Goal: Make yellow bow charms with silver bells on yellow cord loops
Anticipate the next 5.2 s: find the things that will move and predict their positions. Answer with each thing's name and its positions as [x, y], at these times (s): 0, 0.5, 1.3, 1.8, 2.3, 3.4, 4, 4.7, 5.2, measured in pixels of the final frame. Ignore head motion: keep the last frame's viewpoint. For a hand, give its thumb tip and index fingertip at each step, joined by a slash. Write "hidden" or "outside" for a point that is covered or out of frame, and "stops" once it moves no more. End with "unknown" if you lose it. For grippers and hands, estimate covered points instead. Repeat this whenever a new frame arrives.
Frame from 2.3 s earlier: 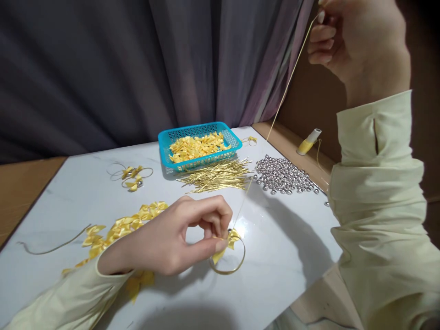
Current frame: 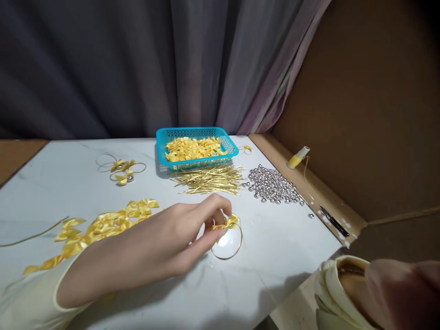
needle with thin yellow thread: hidden hidden [246, 234] [236, 247] [218, 251] [227, 251] [227, 254] [229, 251] [231, 252]
left hand: [219, 232]/[226, 227] [219, 230]/[225, 226] [217, 225]/[221, 225] [212, 231]/[226, 231] [224, 223]/[218, 223] [224, 222]/[235, 221] [223, 225]/[234, 222] [225, 216]/[225, 222] [225, 219]/[227, 226]

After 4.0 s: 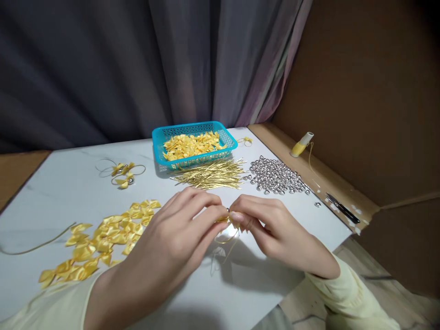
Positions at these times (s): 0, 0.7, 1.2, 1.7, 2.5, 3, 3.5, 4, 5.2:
yellow bow charm with silver bell and cord loop: [226, 223] [225, 224] [225, 225] [227, 225] [228, 221] [231, 221] [228, 227] stops
needle with thin yellow thread: [224, 253] [227, 250] [229, 251] [236, 250] [229, 249] [234, 246] [232, 249] stops
left hand: [220, 224]/[230, 220] [221, 214]/[222, 221] [222, 217]/[224, 224] [220, 222]/[227, 226] [227, 215]/[227, 212] [219, 223]/[227, 223] [220, 222]/[227, 226] [215, 227]/[230, 230] [215, 223]/[228, 230]
right hand: [237, 218]/[241, 233] [233, 220]/[235, 232] [238, 221]/[235, 232] [238, 222]/[237, 233] [244, 221]/[239, 234] [246, 220]/[239, 233] [242, 227]/[234, 238] stops

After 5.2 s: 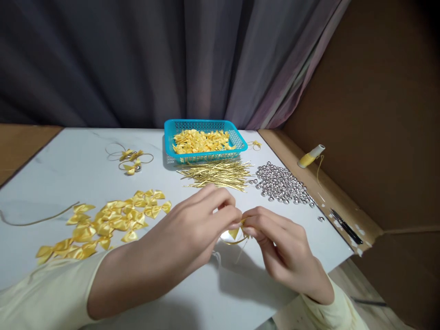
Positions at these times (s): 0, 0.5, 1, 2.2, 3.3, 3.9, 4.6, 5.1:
yellow bow charm with silver bell and cord loop: [237, 231] [237, 233] [238, 231] [235, 223] [230, 212] [225, 202] [229, 204] [230, 208]
needle with thin yellow thread: [240, 252] [237, 254] [235, 252] [263, 237] hidden hidden hidden hidden
left hand: [225, 222]/[239, 230] [238, 220]/[235, 231] [242, 221]/[232, 236] [228, 219]/[220, 235] [217, 221]/[218, 209] [206, 207]/[223, 210] [208, 205]/[222, 209] [209, 210]/[224, 214]
right hand: [254, 232]/[241, 239] [253, 232]/[244, 241] [256, 229]/[246, 241] [264, 209]/[259, 204] [238, 218]/[240, 220] [234, 206]/[233, 212] [241, 204]/[234, 211] [242, 208]/[234, 216]

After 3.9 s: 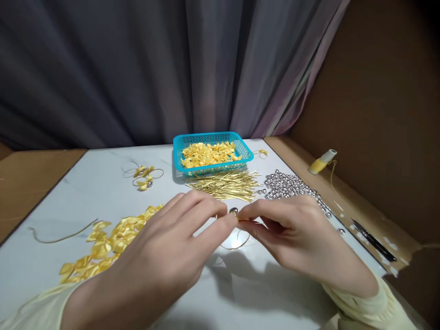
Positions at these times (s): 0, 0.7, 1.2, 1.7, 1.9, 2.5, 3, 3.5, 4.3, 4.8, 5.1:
yellow bow charm with silver bell and cord loop: [234, 221] [239, 221] [241, 225] [240, 231] [240, 229] [235, 223] [234, 223] [237, 219] [236, 220] [235, 225] [236, 227]
left hand: [216, 227]/[233, 230] [218, 224]/[233, 227] [219, 229]/[234, 232] [223, 231]/[237, 236] [220, 229]/[238, 234] [225, 223]/[229, 236] [225, 223]/[234, 234] [229, 222]/[237, 215] [224, 224]/[228, 225] [219, 222]/[228, 227] [219, 222]/[228, 229]
right hand: [245, 224]/[244, 231] [251, 222]/[245, 229] [253, 225]/[245, 234] [255, 227]/[252, 240] [253, 225]/[248, 236] [248, 222]/[244, 232] [239, 221]/[241, 228] [244, 218]/[245, 223] [242, 220]/[242, 223] [242, 222]/[237, 224] [243, 223]/[240, 220]

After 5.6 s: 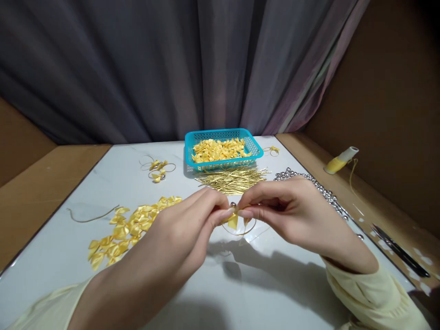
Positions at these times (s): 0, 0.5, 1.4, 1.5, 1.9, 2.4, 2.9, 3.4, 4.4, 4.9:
yellow bow charm with silver bell and cord loop: [236, 215] [237, 218] [242, 218] [242, 217] [242, 214] [246, 214] [240, 225] [239, 220] [242, 215] [242, 214]
needle with thin yellow thread: [261, 235] hidden hidden hidden hidden hidden [277, 233] [271, 236] [272, 232] [271, 230]
left hand: [223, 209]/[229, 221] [232, 211]/[239, 226] [233, 217]/[243, 226] [232, 214]/[241, 227] [227, 215]/[236, 225] [229, 220]/[229, 232] [237, 220]/[224, 241] [233, 216]/[229, 230] [227, 214]/[236, 219] [225, 216]/[233, 220]
right hand: [244, 212]/[241, 219] [245, 210]/[242, 220] [253, 212]/[245, 220] [254, 212]/[245, 219] [254, 211]/[246, 217] [255, 213]/[250, 217] [245, 216]/[246, 209] [243, 226]/[247, 217] [243, 221]/[245, 213] [243, 219]/[246, 212]

